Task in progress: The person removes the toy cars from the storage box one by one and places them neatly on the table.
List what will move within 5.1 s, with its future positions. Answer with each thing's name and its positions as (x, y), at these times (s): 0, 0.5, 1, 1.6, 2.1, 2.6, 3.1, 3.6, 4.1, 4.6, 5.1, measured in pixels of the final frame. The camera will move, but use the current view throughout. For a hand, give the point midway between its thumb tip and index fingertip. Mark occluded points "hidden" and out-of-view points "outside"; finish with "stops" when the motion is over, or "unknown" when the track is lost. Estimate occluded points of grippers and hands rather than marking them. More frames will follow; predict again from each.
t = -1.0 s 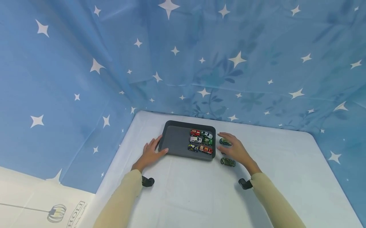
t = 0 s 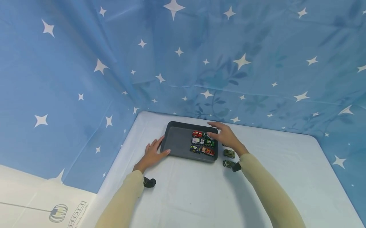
red toy van: (197, 134) (197, 134) (197, 134) (196, 133) (196, 134) (196, 134) (198, 131) (206, 128) (219, 130) (230, 134) (240, 139)
right hand: (211, 128) (204, 125) (198, 126) (196, 131) (197, 134) (197, 133) (199, 130) (207, 129) (220, 131) (233, 135) (242, 140)

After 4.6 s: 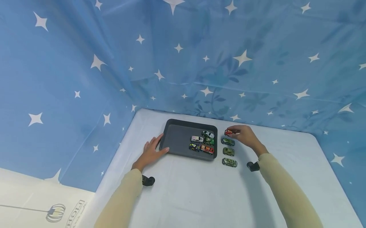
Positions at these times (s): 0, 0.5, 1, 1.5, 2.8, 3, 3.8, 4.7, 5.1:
red toy van: (230, 132) (240, 137) (245, 142) (244, 145) stops
right hand: (232, 133) (242, 138) (247, 143) (247, 145) (243, 135) (240, 133) (222, 124) (201, 128) (197, 132)

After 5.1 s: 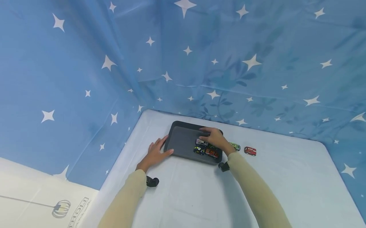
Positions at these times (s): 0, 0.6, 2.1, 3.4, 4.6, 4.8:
white toy ambulance: (201, 142) (202, 141) (205, 139) (230, 141) (252, 155) (252, 157)
right hand: (202, 134) (201, 139) (205, 138) (229, 141) (252, 155) (252, 157)

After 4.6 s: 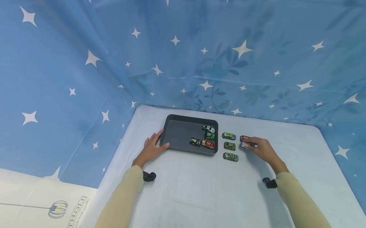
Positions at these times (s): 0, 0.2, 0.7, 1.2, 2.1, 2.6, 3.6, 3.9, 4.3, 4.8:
right hand: (248, 145) (248, 147) (247, 150) (248, 149) (247, 138) (239, 133) (213, 129) (208, 130) (203, 132) (197, 137)

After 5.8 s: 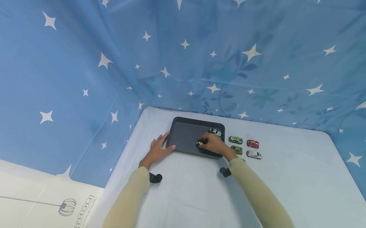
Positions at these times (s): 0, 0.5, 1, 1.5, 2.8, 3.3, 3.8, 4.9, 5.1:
black and yellow toy car: (201, 144) (201, 144) (201, 143) (203, 142) (237, 147) (249, 153) (255, 160) (256, 164) (256, 164)
right hand: (201, 144) (201, 145) (201, 145) (204, 143) (239, 148) (251, 154) (257, 161) stops

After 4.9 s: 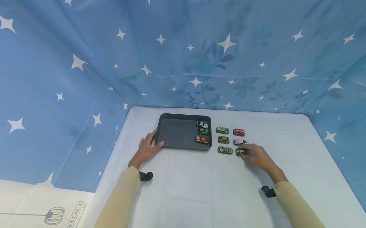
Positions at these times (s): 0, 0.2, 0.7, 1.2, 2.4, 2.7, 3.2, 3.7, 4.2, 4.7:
right hand: (243, 153) (244, 151) (242, 141) (235, 134) (216, 123) (214, 120) (208, 116) (203, 120) (202, 122) (201, 124)

